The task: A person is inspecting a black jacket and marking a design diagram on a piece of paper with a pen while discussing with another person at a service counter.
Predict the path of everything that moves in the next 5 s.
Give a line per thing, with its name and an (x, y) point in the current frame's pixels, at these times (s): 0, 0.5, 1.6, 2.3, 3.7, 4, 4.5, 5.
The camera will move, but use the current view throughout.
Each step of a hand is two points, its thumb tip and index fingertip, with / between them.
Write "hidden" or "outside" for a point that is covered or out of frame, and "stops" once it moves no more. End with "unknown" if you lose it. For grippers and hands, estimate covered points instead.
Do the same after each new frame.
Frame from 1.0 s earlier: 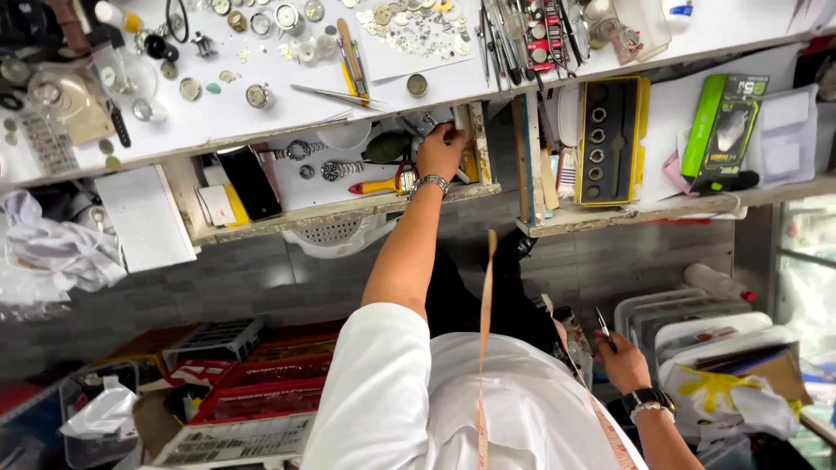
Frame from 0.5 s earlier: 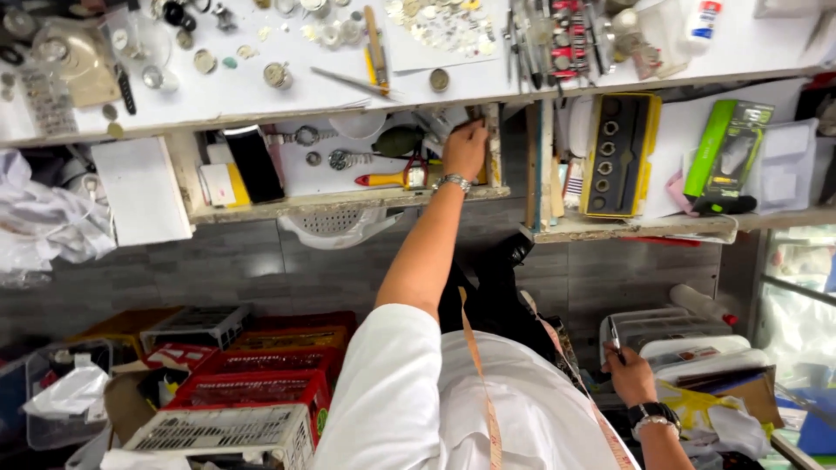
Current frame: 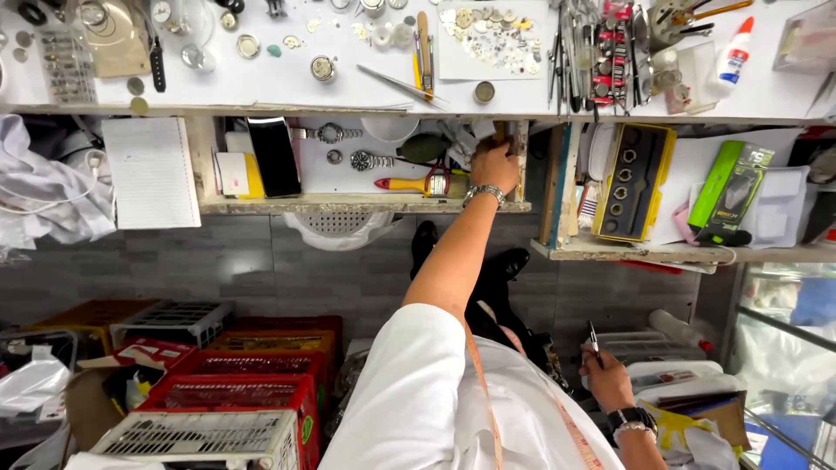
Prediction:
black pen: (594, 342) (592, 343) outside outside outside outside outside outside
white and blue business card: hidden (512, 188) (756, 323) outside outside outside outside outside
left hand: (510, 154)/(514, 147) (501, 189)/(506, 193) outside outside outside outside outside outside
right hand: (589, 355)/(581, 350) (583, 351)/(578, 343) (816, 369)/(815, 367) outside outside outside outside outside

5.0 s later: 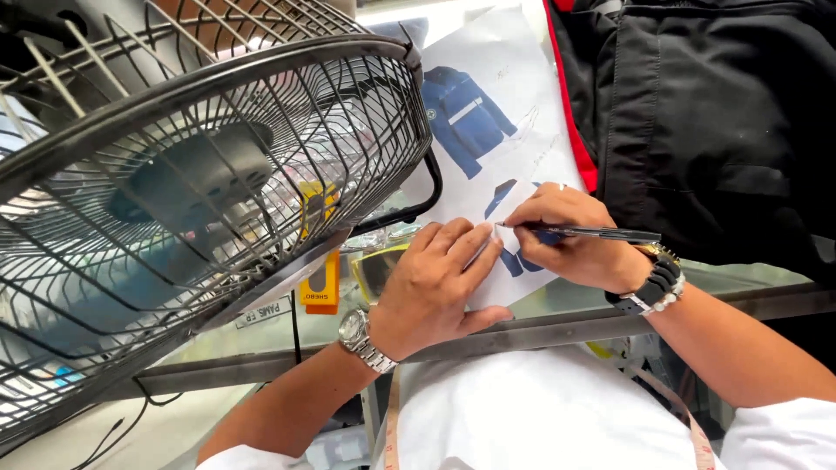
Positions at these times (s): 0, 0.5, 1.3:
black pen: (581, 231) (584, 230) (596, 216)
left hand: (514, 307)/(501, 242) (522, 323)/(507, 240) (514, 316)/(508, 240)
right hand: (518, 229)/(508, 226) (520, 226)/(513, 226) (530, 213)/(521, 212)

